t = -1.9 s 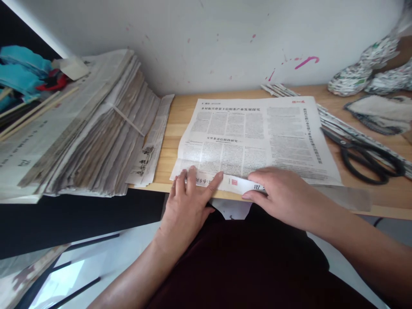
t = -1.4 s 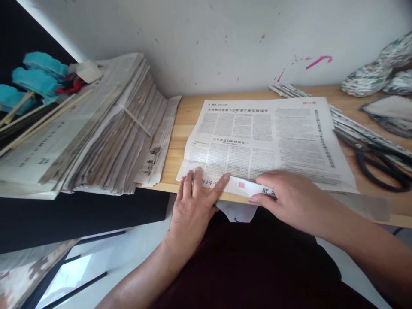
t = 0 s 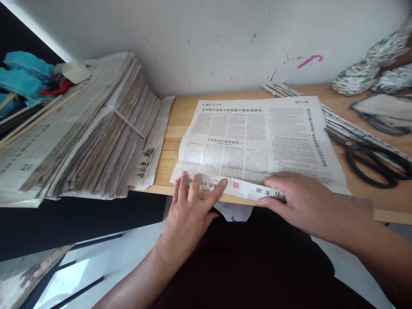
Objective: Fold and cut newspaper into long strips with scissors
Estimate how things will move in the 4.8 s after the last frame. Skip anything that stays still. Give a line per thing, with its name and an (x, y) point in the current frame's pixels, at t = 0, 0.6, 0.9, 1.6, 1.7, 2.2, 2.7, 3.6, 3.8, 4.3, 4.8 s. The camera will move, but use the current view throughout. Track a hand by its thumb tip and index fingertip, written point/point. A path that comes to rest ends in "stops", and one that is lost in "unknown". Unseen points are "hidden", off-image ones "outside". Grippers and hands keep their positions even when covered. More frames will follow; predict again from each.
newspaper sheet: (256, 147) (254, 147) (254, 146) (253, 146) (253, 147) (255, 146) (253, 146) (246, 147) (246, 146) (245, 146) (243, 148)
left hand: (211, 210)/(225, 180) (213, 209)/(225, 176) (213, 211)/(227, 179) (215, 211)/(230, 179) (215, 211)/(231, 179) (214, 211)/(231, 179) (211, 209)/(232, 180) (215, 206)/(233, 181) (214, 207)/(235, 183) (213, 205)/(236, 183) (211, 202)/(237, 183)
right hand: (260, 195)/(281, 203) (262, 196)/(280, 204) (258, 192)/(283, 205) (257, 188)/(281, 202) (257, 188)/(280, 202) (256, 186)/(280, 202) (259, 188)/(279, 202) (303, 184)/(331, 200) (306, 187)/(334, 203) (319, 186)/(347, 206) (332, 186)/(365, 211)

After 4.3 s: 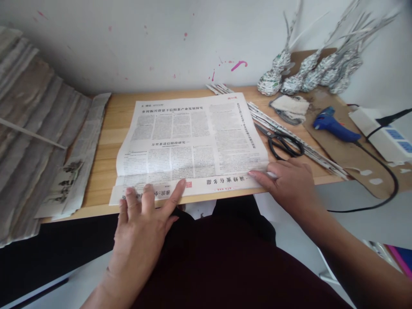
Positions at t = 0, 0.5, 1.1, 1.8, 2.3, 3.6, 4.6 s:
newspaper sheet: (191, 144) (189, 147) (184, 148) (186, 149) (188, 148) (195, 147) (197, 149)
left hand: (166, 211)/(183, 183) (165, 207)/(183, 183) (163, 205)/(178, 182) (168, 207)/(182, 183) (168, 209)/(182, 183) (166, 206)/(182, 183) (140, 214)/(153, 187)
right hand: (251, 171)/(271, 182) (260, 169)/(280, 184) (190, 224)/(192, 182) (187, 225)/(205, 175) (258, 201)/(272, 174) (275, 169)/(282, 179) (209, 204)/(203, 179)

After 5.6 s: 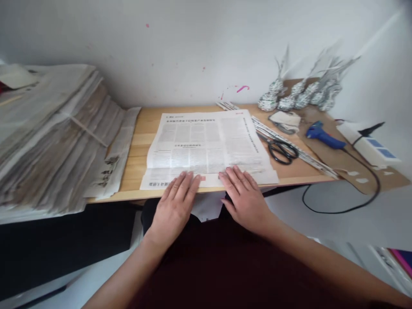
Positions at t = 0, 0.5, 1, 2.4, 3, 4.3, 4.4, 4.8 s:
newspaper sheet: (207, 148) (206, 148) (206, 147) (209, 148) (211, 149) (212, 153) (212, 154) (212, 156)
black scissors: (277, 149) (277, 149) (277, 149) (288, 165) (311, 170) (284, 188) (285, 191) (292, 207)
thin rolled newspaper stick: hidden hidden hidden (279, 163) (287, 169) hidden hidden hidden
left hand: (191, 195)/(201, 178) (190, 195)/(197, 177) (225, 198)/(235, 180) (237, 190)/(248, 181) (237, 193)/(251, 185) (254, 190)/(258, 202) (254, 192)/(252, 192) (247, 196)/(241, 185)
right hand: (225, 197)/(221, 174) (265, 187)/(264, 171) (256, 194)/(252, 178) (293, 177)/(287, 172) (296, 180)/(314, 179) (270, 196)/(277, 193) (268, 198)/(275, 195) (283, 221)/(290, 216)

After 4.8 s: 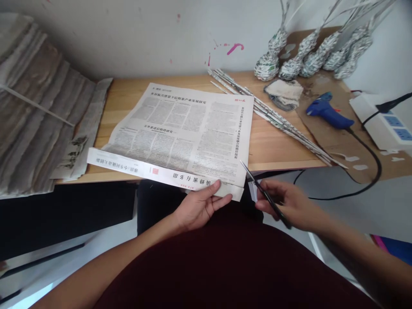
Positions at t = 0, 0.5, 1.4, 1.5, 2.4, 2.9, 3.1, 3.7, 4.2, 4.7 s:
black scissors: (267, 196) (276, 205) (267, 203) (267, 204) (266, 203) (265, 203) (265, 203) (262, 199) (251, 199) (250, 198)
left hand: (221, 182)/(220, 169) (221, 183)/(218, 170) (219, 183)/(218, 172) (219, 184)/(218, 172) (220, 184)/(220, 173) (219, 185)/(221, 175) (219, 183)/(219, 173) (205, 180)/(206, 176) (204, 184)/(206, 184) (200, 184)/(202, 182)
right hand: (254, 210)/(265, 204) (266, 216)/(277, 213) (256, 214)/(271, 210) (257, 216)/(272, 211) (256, 213)/(270, 210) (256, 214)/(270, 210) (256, 214)/(270, 209) (258, 215)/(274, 208) (244, 213)/(256, 208) (247, 213)/(262, 205)

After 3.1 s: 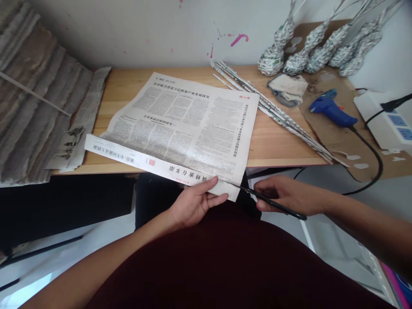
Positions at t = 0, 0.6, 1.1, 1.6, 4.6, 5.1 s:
newspaper sheet: (187, 131) (189, 132) (187, 135) (187, 135) (190, 143) (196, 141)
black scissors: (264, 198) (261, 194) (252, 194) (251, 193) hidden (247, 190)
left hand: (218, 178)/(218, 168) (205, 174)/(205, 170) (203, 178)/(205, 178) (198, 178)/(201, 177) (179, 174)/(188, 173) (185, 198)/(196, 190)
right hand: (255, 209)/(269, 205) (257, 210)/(272, 203) (242, 207)/(255, 203) (245, 208)/(261, 200) unknown

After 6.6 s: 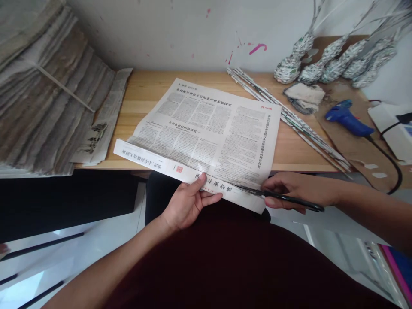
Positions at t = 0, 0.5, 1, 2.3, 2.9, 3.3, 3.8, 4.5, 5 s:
newspaper sheet: (206, 139) (209, 143) (212, 144) (215, 143) (216, 141) (220, 140) stops
black scissors: (277, 195) (260, 195) (251, 196) (251, 195) (250, 195) (252, 194) (247, 190) (246, 191) (240, 189)
left hand: (206, 174)/(213, 173) (208, 178)/(215, 175) (212, 181)/(219, 180) (213, 181)/(219, 177) (214, 180)/(220, 178) (202, 172)/(207, 171) (204, 172)/(209, 172) stops
right hand: (263, 208)/(280, 204) (247, 205)/(263, 203) (239, 209)/(246, 208) (236, 207)/(249, 205) (238, 207)/(252, 204) (240, 205)/(257, 199) (233, 200)/(243, 201) (235, 202)/(255, 195) (226, 198)/(238, 199)

